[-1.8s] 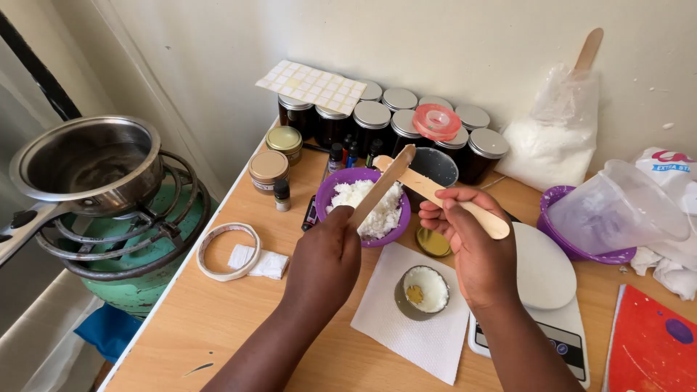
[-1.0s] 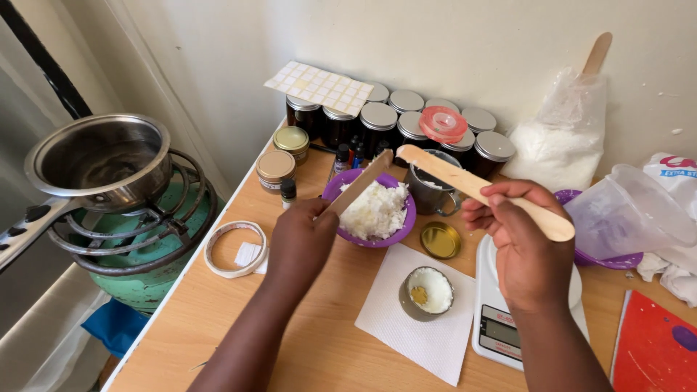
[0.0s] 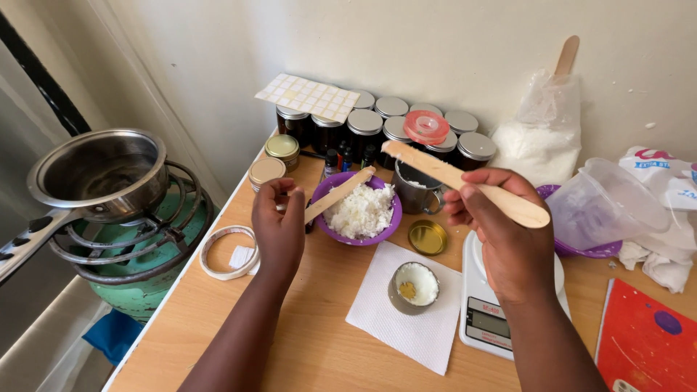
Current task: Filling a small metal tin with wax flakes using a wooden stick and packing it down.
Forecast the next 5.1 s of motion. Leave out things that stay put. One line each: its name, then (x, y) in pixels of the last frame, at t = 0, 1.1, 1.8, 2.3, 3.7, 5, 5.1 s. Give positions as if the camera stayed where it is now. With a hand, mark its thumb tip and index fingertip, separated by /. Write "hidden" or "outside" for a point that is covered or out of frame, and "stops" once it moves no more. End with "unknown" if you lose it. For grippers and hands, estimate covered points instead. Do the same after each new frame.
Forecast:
small gold metal tin: (414, 289) (414, 289) (411, 288) (413, 291) (419, 292) (429, 330) (430, 336)
wide wooden stick: (465, 184) (441, 245) (449, 245) (450, 256) (480, 244) (473, 253) (471, 255)
left hand: (297, 191)/(295, 185) (417, 325)/(404, 269) (416, 324)/(411, 266) (414, 326)/(412, 265) (427, 326)/(423, 274) (429, 372)/(421, 343) (426, 380)/(429, 350)
right hand: (467, 188)/(466, 179) (473, 198)/(462, 201) (494, 199)/(462, 215) (492, 233)/(456, 247) (528, 195)/(497, 213) (512, 190)/(488, 219) (508, 192)/(484, 219)

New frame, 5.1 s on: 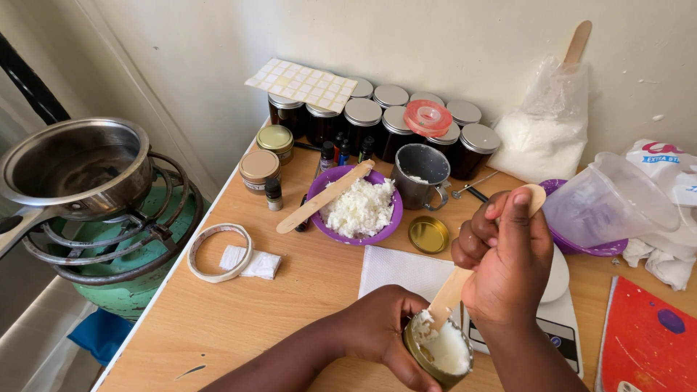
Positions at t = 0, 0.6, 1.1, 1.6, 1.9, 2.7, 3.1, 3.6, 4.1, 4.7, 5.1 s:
small gold metal tin: (438, 346) (437, 329) (418, 291) (423, 287) (430, 303) (436, 348) (428, 319) (426, 299) (424, 291) (426, 294) (427, 299)
wide wooden stick: (482, 259) (494, 253) (508, 248) (520, 248) (520, 251) (503, 258) (505, 248) (514, 242) (525, 245) (519, 245) (515, 246)
left hand: outside/(435, 358) (425, 354)/(442, 291) (430, 339)/(428, 273) (429, 325)/(420, 263) (429, 340)/(438, 287) (414, 384)/(447, 345) (411, 348)/(421, 292) (430, 350)/(426, 270) (425, 331)/(435, 265) (424, 330)/(426, 264) (435, 350)/(429, 273)
right hand: (525, 191)/(496, 220) (548, 195)/(512, 227) (571, 201)/(527, 220) (587, 203)/(547, 219) (586, 201)/(546, 219) (553, 191)/(522, 220) (570, 192)/(536, 216) (586, 196)/(542, 214) (598, 199)/(553, 223) (578, 191)/(540, 216) (569, 192)/(534, 216)

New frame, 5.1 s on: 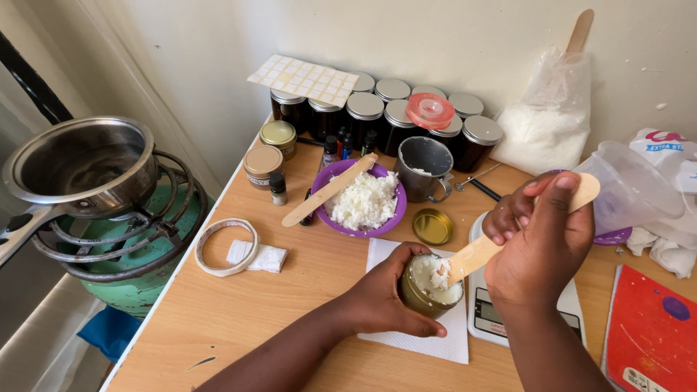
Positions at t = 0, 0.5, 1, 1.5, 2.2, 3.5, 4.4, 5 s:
small gold metal tin: (431, 285) (429, 284) (427, 282) (431, 280) (427, 270) (421, 258) (427, 257) (427, 253)
wide wooden stick: (517, 230) (521, 228) (522, 225) (535, 223) (526, 218) (517, 212) (510, 215) (517, 205)
left hand: (440, 334)/(433, 261) (437, 324)/(433, 261) (437, 321)/(429, 260) (440, 319)/(434, 259) (438, 313)/(430, 247) (427, 303)/(424, 238) (441, 295)/(425, 237) (441, 287)/(425, 230)
right hand: (570, 174)/(536, 199) (578, 175)/(539, 198) (577, 175)/(538, 195) (588, 174)/(544, 195) (572, 171)/(530, 189) (577, 165)/(532, 165) (550, 179)/(504, 178) (569, 161)/(511, 176)

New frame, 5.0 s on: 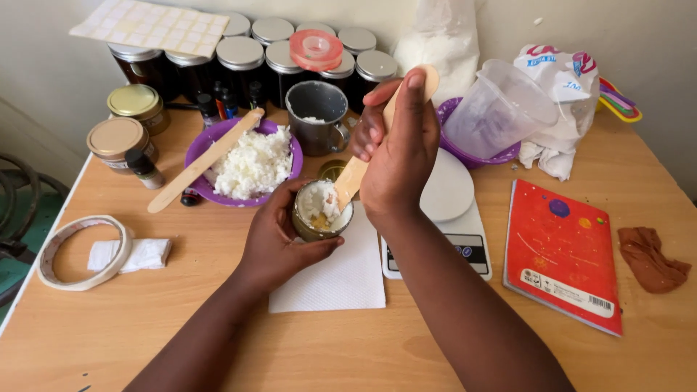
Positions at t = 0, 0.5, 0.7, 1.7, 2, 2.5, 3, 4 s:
small gold metal tin: (322, 211) (323, 214) (323, 215) (321, 214) (321, 213) (328, 221) (336, 237) (320, 222)
wide wooden stick: (381, 138) (387, 142) (385, 143) (384, 143) (384, 144) (398, 148) (397, 149) (404, 143)
left hand: (342, 243)/(317, 187) (342, 247)/(319, 189) (342, 247)/(319, 189) (341, 246)/(318, 189) (341, 247)/(317, 189) (345, 258)/(327, 194) (345, 284)/(353, 213) (338, 258)/(317, 195)
right hand: (420, 77)/(371, 106) (424, 83)/(377, 113) (417, 83)/(375, 114) (414, 84)/(373, 115) (418, 84)/(374, 115) (441, 90)/(399, 123) (433, 86)/(399, 128) (447, 83)/(401, 123)

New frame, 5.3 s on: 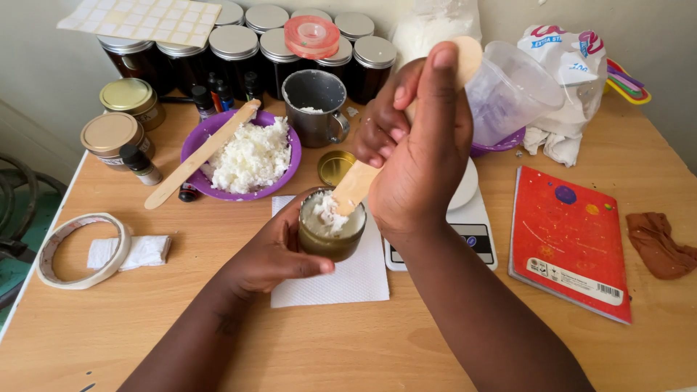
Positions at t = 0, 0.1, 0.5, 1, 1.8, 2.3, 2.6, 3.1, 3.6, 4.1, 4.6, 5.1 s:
small gold metal tin: (331, 224) (325, 225) (328, 221) (336, 238) (330, 282) (335, 239) (337, 234) (334, 232) (343, 263) (329, 313) (342, 233) (343, 259)
wide wooden stick: (405, 127) (405, 128) (397, 132) (395, 134) (370, 154) (395, 128) (398, 128) (408, 131) (379, 146) (345, 172) (402, 127) (385, 142)
left hand: (332, 270)/(342, 192) (340, 275)/(332, 189) (346, 257)/(326, 190) (350, 280)/(322, 227) (321, 331)/(367, 274) (323, 280)/(339, 206) (350, 293)/(347, 199) (355, 274)/(341, 202) (351, 309)/(358, 250) (307, 371)/(360, 333) (334, 285)/(351, 201) (359, 305)/(353, 250)
right hand: (450, 57)/(405, 108) (449, 58)/(406, 110) (423, 63)/(396, 107) (421, 60)/(393, 109) (400, 71)/(371, 126) (441, 48)/(397, 107) (437, 53)/(397, 106) (456, 49)/(419, 103) (408, 68)/(382, 121) (381, 79)/(356, 140) (455, 40)/(412, 100) (411, 59)/(387, 118)

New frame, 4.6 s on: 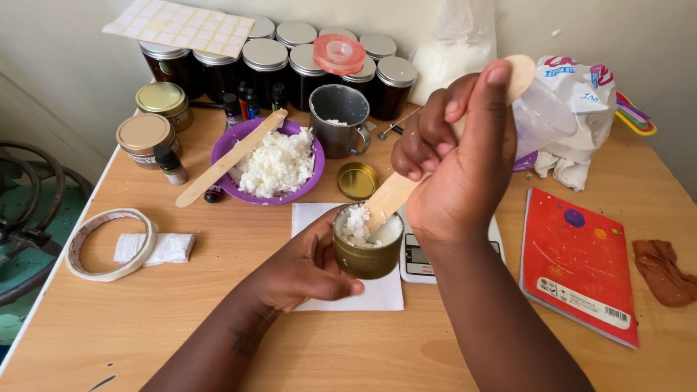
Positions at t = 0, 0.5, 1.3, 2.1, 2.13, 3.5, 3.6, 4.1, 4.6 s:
small gold metal tin: (367, 241) (366, 266) (355, 310) (348, 233) (349, 235) (357, 245) (357, 234) (356, 241) (369, 277)
wide wooden stick: (446, 145) (426, 157) (384, 180) (431, 151) (431, 151) (450, 141) (457, 142) (449, 154) (422, 162)
left hand: (360, 290)/(375, 211) (381, 311)/(376, 258) (339, 361)/(387, 327) (371, 276)/(362, 214) (372, 280)/(364, 215) (342, 286)/(357, 212) (344, 276)/(355, 204) (379, 281)/(364, 214) (379, 323)/(382, 269)
right hand: (505, 72)/(456, 121) (459, 85)/(427, 135) (419, 99)/(390, 151) (476, 86)/(438, 130) (477, 86)/(440, 130) (521, 67)/(471, 115) (532, 72)/(479, 117) (501, 87)/(459, 132) (456, 94)/(425, 140)

